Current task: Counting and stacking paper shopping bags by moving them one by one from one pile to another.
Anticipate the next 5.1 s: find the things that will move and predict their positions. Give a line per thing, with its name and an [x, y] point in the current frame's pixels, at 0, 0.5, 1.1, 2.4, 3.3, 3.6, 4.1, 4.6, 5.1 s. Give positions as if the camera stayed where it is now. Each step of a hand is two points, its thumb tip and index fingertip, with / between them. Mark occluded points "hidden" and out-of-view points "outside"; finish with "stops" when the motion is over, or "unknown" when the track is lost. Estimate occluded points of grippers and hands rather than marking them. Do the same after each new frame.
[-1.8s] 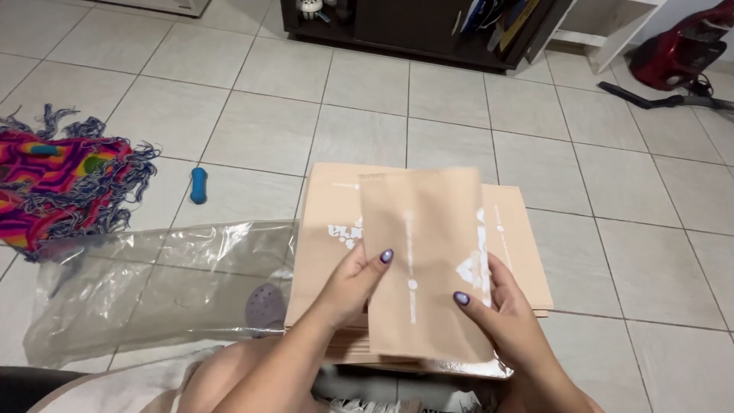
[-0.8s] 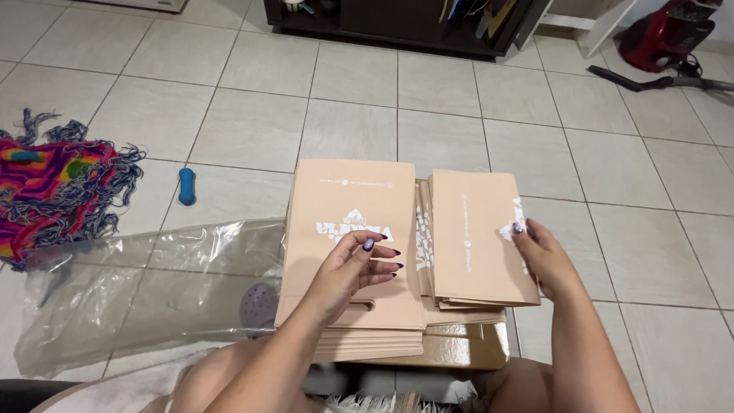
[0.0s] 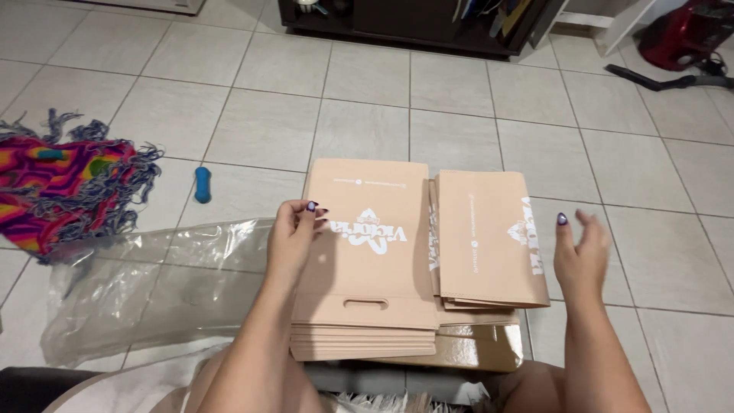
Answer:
beige printed shopping bag: [368, 239] [368, 239] [368, 239] [368, 239] [389, 204] [431, 178] [428, 199] [455, 221] [494, 236]
left hand: [308, 210]/[311, 207] [300, 211]/[304, 206] [298, 207]/[299, 201] [287, 199]/[292, 196] [234, 179]/[227, 175] [316, 201]/[318, 211] [410, 293]/[420, 261] [437, 316]/[431, 265] [362, 256]/[364, 226]
right hand: [564, 220]/[578, 211] [372, 330]/[363, 311] [378, 332]/[366, 312] [375, 322]/[367, 306] [480, 252]/[469, 244] [537, 214]/[528, 217] [433, 280]/[423, 249] [494, 239]/[499, 219] [529, 240]/[536, 214]

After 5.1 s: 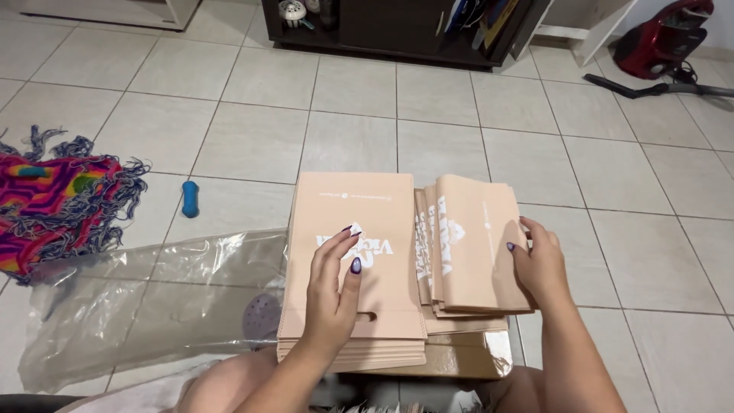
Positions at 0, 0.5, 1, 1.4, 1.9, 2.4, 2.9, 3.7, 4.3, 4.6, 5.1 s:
beige printed shopping bag: [483, 243] [465, 251] [465, 251] [465, 251] [465, 251] [465, 251] [465, 251] hidden hidden hidden hidden
beige printed shopping bag: [356, 249] [356, 249] [356, 249] [330, 255] [388, 208] [429, 212] [440, 228] [459, 236] [488, 236] stops
left hand: [353, 267]/[355, 237] [299, 232]/[299, 213] [280, 215]/[284, 205] [252, 209]/[257, 200] [299, 221]/[307, 204] [390, 275]/[391, 242] [390, 285]/[358, 230] [381, 268]/[379, 241] [287, 217]/[296, 213] [273, 214]/[277, 206] [274, 210]/[280, 205]
right hand: [518, 245]/[523, 219] [509, 235]/[514, 220] [368, 336]/[357, 321] [362, 330]/[357, 319] [484, 240]/[488, 215] [450, 274]/[448, 244] [470, 258]/[460, 234] [486, 240]/[497, 227] [524, 240]/[544, 220] [401, 323]/[395, 296] [375, 331]/[362, 320]

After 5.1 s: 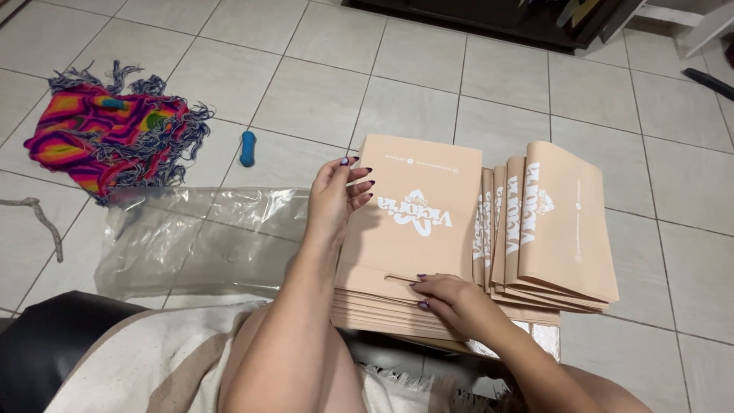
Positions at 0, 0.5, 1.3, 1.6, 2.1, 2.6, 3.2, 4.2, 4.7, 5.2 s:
beige printed shopping bag: [413, 218] [413, 218] [413, 218] [413, 218] [414, 213] [502, 165] [518, 193] [538, 229] [576, 221] [565, 217]
left hand: [346, 166]/[352, 162] [347, 163]/[354, 161] [349, 162]/[356, 161] [350, 164]/[356, 161] [322, 159]/[327, 152] [378, 170]/[377, 162] [490, 276]/[504, 243] [419, 217]/[425, 197] [417, 217]/[427, 208] [402, 209]/[414, 203]
right hand: [426, 301]/[414, 288] [426, 289]/[420, 283] [428, 284]/[414, 278] [408, 302]/[407, 286] [426, 280]/[417, 277] [590, 218]/[600, 195] [525, 263]/[520, 227] [590, 225]/[603, 212] [599, 223]/[614, 202] [593, 224]/[606, 204]

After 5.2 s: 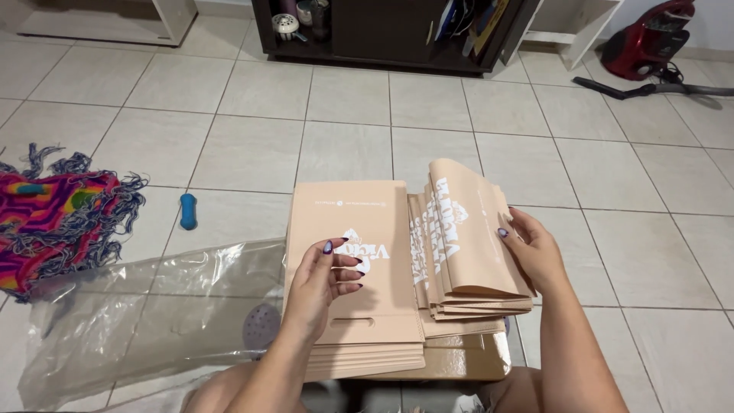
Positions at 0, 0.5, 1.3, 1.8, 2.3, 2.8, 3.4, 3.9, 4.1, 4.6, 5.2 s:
beige printed shopping bag: [479, 229] [456, 236] stops
beige printed shopping bag: [352, 255] [352, 255] [352, 255] [340, 257] [391, 225] [436, 199] [423, 247] [370, 303] [380, 351] [417, 359] [513, 211]
left hand: [328, 252]/[341, 243] [270, 222]/[275, 215] [245, 218]/[257, 212] [246, 217]/[256, 212] [240, 215]/[230, 204] [333, 268]/[338, 249] [396, 318]/[383, 275] [354, 276]/[350, 252] [392, 343]/[392, 320] [358, 363]/[363, 343] [331, 270]/[338, 259]
right hand: [503, 231]/[512, 211] [386, 329]/[379, 313] [369, 332]/[355, 321] [368, 323]/[356, 315] [457, 276]/[458, 244] [507, 275]/[504, 236] [464, 278]/[462, 248] [443, 284]/[471, 226] [432, 358]/[416, 327] [486, 352]/[483, 337] [540, 220]/[547, 195]

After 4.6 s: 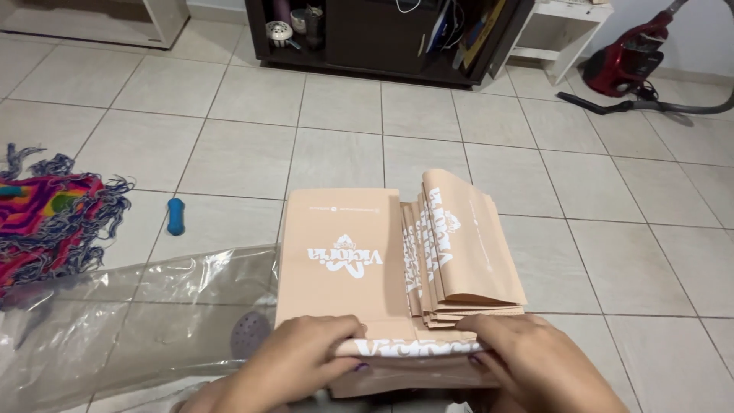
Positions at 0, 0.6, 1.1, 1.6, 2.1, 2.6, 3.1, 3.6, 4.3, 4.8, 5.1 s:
beige printed shopping bag: [413, 361] [505, 218] [464, 238] [441, 255] stops
beige printed shopping bag: [344, 260] [344, 260] [344, 260] [344, 260] [344, 260] [344, 260] [344, 260] [344, 260] [332, 252] [419, 215] [425, 216]
left hand: [353, 367]/[358, 347] [326, 275]/[333, 264] [342, 279]/[348, 272] [324, 264]/[332, 258] [303, 253]/[301, 244] [259, 232]/[262, 225] [256, 230]/[255, 221] [260, 228]/[259, 221] [195, 224]/[200, 215] [309, 226]/[316, 218] [407, 282]/[405, 242]
right hand: [478, 355]/[476, 341] [529, 227]/[536, 203] [447, 256]/[448, 224] [419, 279]/[423, 248] [431, 273]/[430, 248] [360, 349]/[350, 333] [367, 346]/[355, 333] [366, 344]/[356, 334] [408, 296]/[391, 288] [481, 250]/[482, 219] [427, 289]/[427, 254]

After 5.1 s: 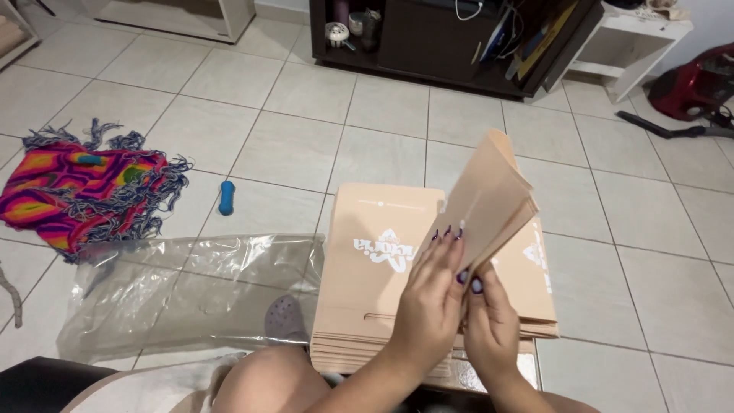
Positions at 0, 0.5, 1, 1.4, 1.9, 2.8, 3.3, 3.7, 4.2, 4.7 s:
beige printed shopping bag: [479, 218] [460, 243] [442, 273] [446, 275] [475, 286] [510, 255] stops
beige printed shopping bag: [378, 255] [378, 255] [378, 255] [378, 255] [378, 255] [378, 255] [378, 255] [378, 255] [382, 254] [447, 238]
left hand: [460, 278]/[461, 239] [473, 328]/[485, 299] [431, 273]/[398, 242] [433, 286]/[398, 246] [449, 326]/[416, 241] [402, 260]/[396, 239] [326, 218]/[326, 206] [332, 218]/[334, 205] [286, 206]/[284, 191] [356, 229]/[354, 215]
right hand: [475, 290]/[477, 255] [498, 263]/[497, 235] [478, 261]/[475, 240] [469, 286]/[474, 259] [501, 271]/[500, 238] [538, 263]/[554, 245] [405, 336]/[400, 320] [402, 338]/[387, 323] [397, 324]/[391, 316] [553, 255]/[548, 242]

